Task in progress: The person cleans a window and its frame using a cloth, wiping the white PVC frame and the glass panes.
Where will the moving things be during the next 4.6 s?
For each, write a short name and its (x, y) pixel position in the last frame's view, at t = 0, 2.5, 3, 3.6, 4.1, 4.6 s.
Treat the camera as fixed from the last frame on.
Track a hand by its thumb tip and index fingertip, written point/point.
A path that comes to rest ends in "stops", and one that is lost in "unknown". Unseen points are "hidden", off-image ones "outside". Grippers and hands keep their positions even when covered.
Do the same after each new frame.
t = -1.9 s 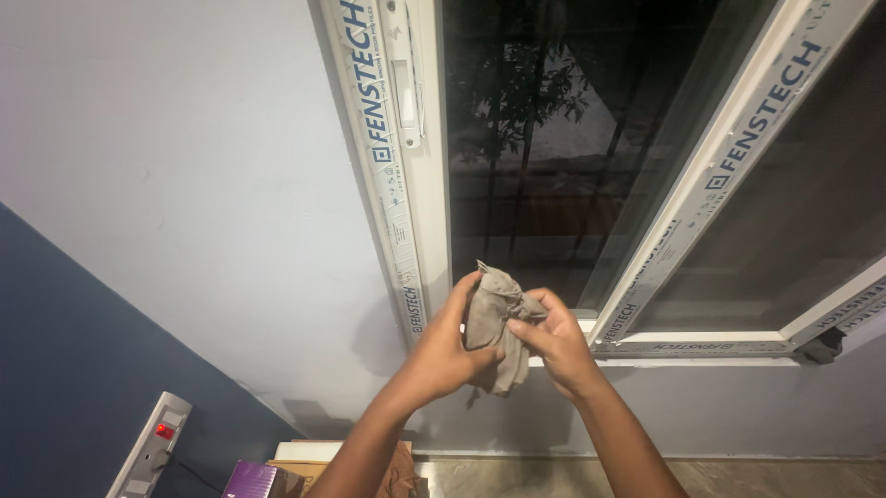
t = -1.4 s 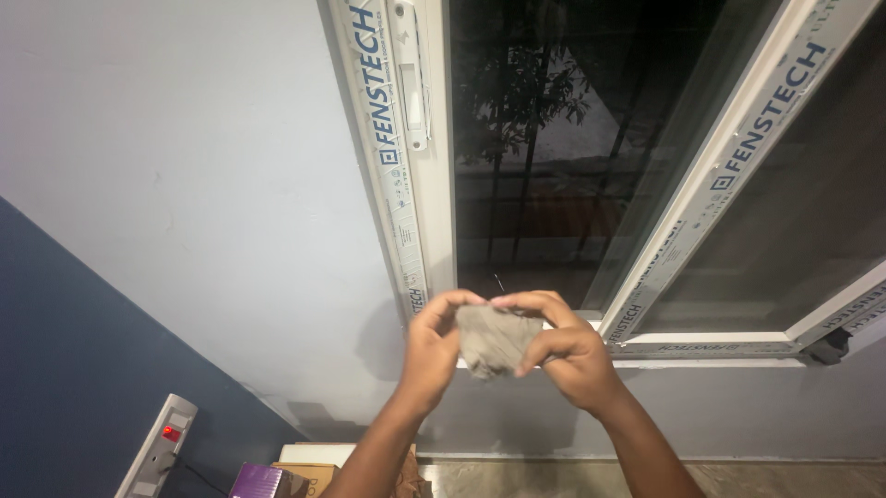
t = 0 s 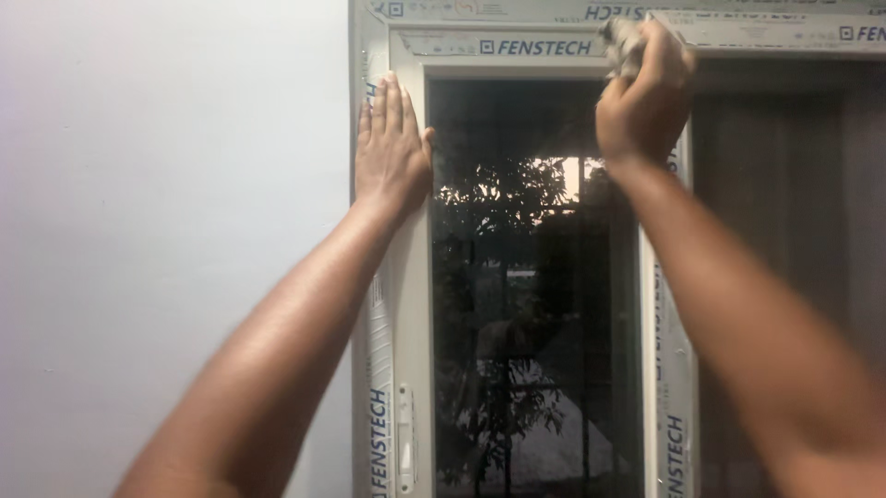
grey-beige cleaning cloth: (626, 46) (462, 92) (461, 77) (459, 46) (459, 137) (469, 384)
left hand: (432, 127)/(405, 84) (438, 105)/(431, 67) (442, 95)/(439, 41) (449, 72)/(432, 32) (433, 185)/(427, 143) (429, 468)/(431, 417)
right hand: (627, 71)/(639, 30) (484, 97)/(469, 81) (474, 71)/(463, 46) (474, 38)/(461, 15) (479, 148)/(458, 122) (471, 402)/(461, 370)

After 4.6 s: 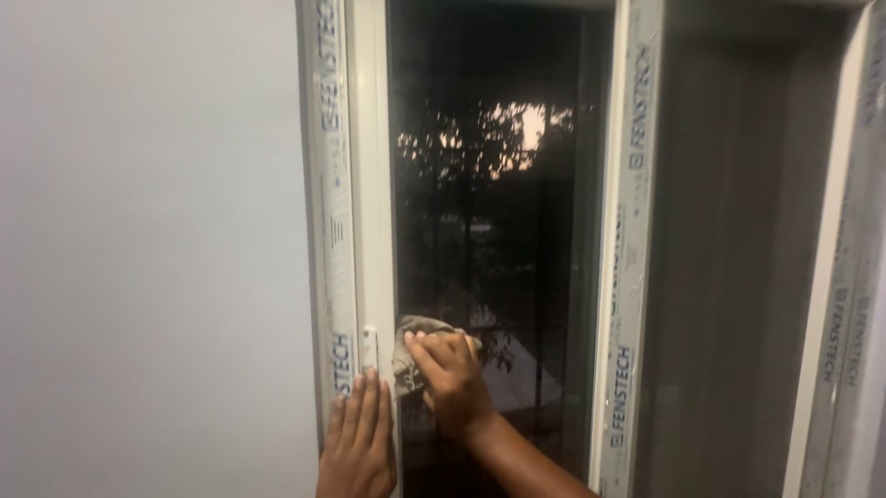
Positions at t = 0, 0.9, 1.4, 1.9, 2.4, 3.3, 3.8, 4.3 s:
grey-beige cleaning cloth: (419, 349) outside outside outside (428, 144) (437, 14) (441, 18) (429, 73)
left hand: (379, 431)/(381, 382) outside outside outside (420, 136)/(416, 81) (421, 23)/(421, 6) (424, 44)/(422, 36) (415, 99)/(415, 93)
right hand: (421, 365)/(411, 335) outside outside outside (437, 116)/(426, 94) (434, 12)/(434, 4) (435, 43)/(440, 40) (435, 90)/(426, 81)

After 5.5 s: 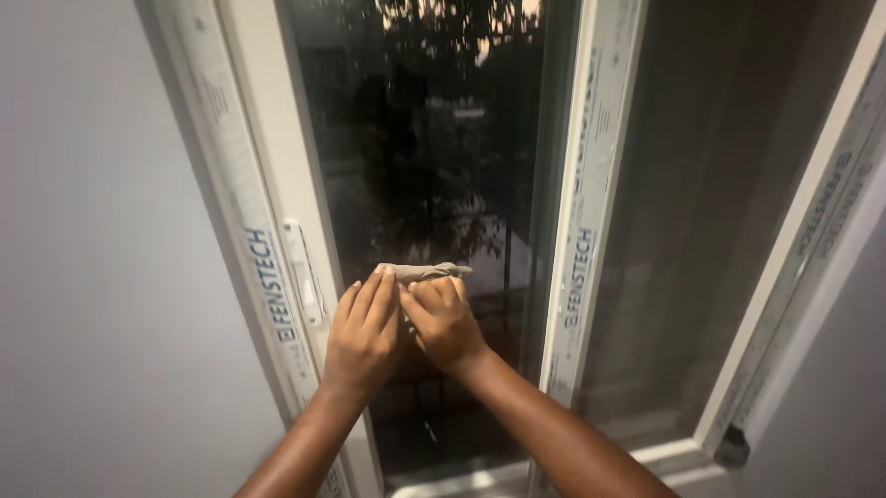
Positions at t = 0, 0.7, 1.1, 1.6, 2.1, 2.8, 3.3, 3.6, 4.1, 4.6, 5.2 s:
grey-beige cleaning cloth: (418, 281) (425, 445) (431, 493) outside outside outside outside outside (456, 69) (457, 253) (461, 393)
left hand: (392, 310)/(394, 284) (408, 470)/(408, 452) outside/(415, 497) outside outside outside outside outside (427, 54)/(434, 31) (453, 267)/(441, 241) (446, 412)/(446, 387)
right hand: (412, 310)/(403, 290) (426, 468)/(411, 452) outside/(422, 497) outside outside/(428, 494) outside outside outside (479, 57)/(455, 33) (470, 256)/(452, 243) (476, 407)/(456, 388)

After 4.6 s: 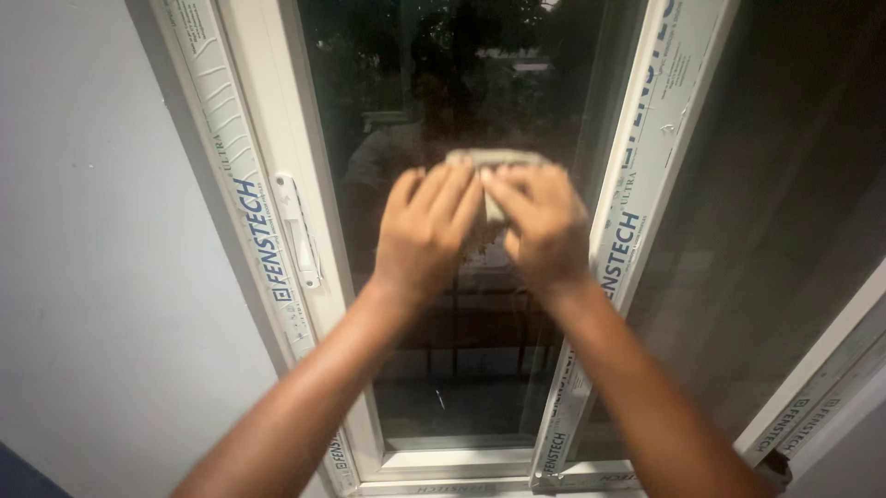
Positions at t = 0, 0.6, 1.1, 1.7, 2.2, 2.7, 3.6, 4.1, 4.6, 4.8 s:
grey-beige cleaning cloth: (491, 187) (481, 336) (479, 410) (476, 460) (482, 437) (548, 3) hidden hidden hidden (572, 84)
left hand: (484, 202)/(474, 171) (463, 353)/(466, 328) (462, 427)/(464, 408) (459, 471)/(464, 454) (459, 433)/(462, 431) (523, 11)/outside unknown
right hand: (506, 192)/(488, 175) (494, 351)/(476, 330) (492, 429)/(474, 409) (489, 465)/(473, 447) (496, 432)/(481, 427) outside unknown

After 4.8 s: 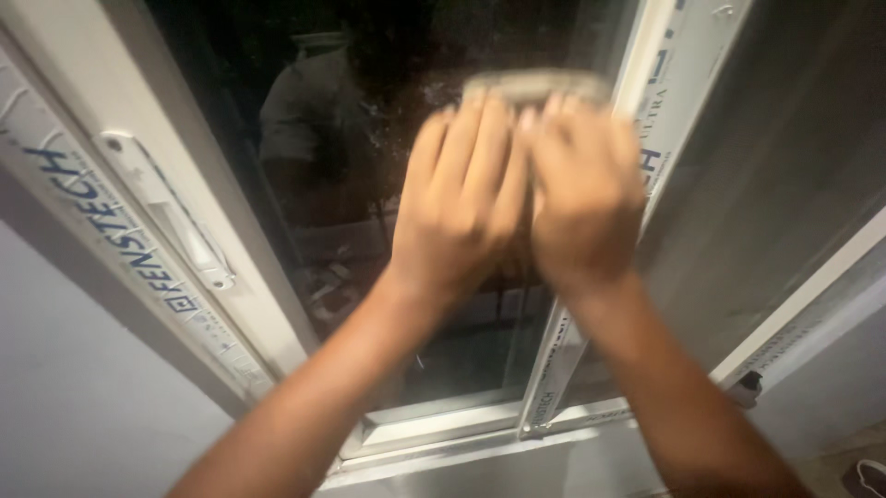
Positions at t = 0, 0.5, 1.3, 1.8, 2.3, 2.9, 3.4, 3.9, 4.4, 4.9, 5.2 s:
grey-beige cleaning cloth: (533, 94) (503, 333) (495, 405) (488, 424) (550, 152) hidden hidden hidden hidden hidden hidden
left hand: (502, 142)/(512, 102) (488, 368)/(491, 340) (487, 438)/(490, 412) (479, 430)/(480, 425) (505, 214)/(511, 154) unknown
right hand: (529, 126)/(527, 123) (509, 352)/(504, 340) (498, 422)/(496, 417) (499, 418)/(493, 417) (612, 220)/(579, 157) unknown

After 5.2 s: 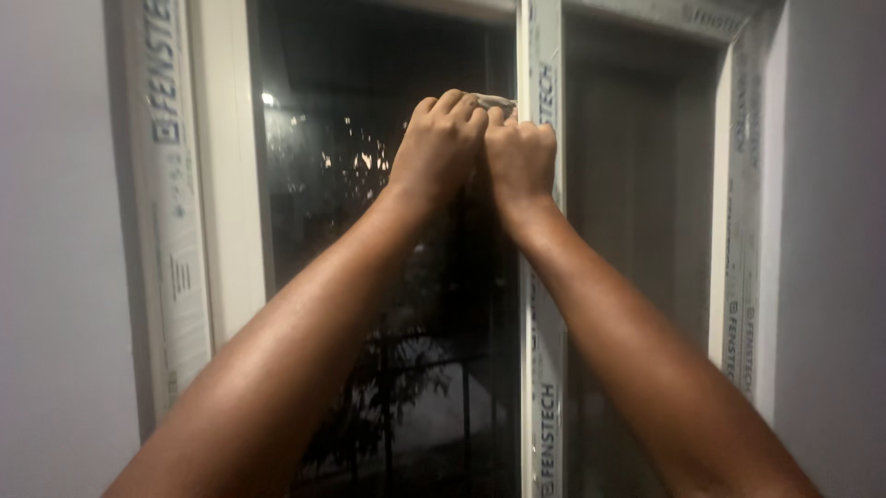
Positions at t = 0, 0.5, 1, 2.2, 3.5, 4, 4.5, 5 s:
grey-beige cleaning cloth: (491, 107) (494, 315) outside outside outside outside outside outside
left hand: (473, 135)/(477, 122) (487, 348)/(486, 331) outside outside outside outside outside outside
right hand: (498, 128)/(498, 135) (506, 333)/(506, 342) outside outside outside outside outside outside

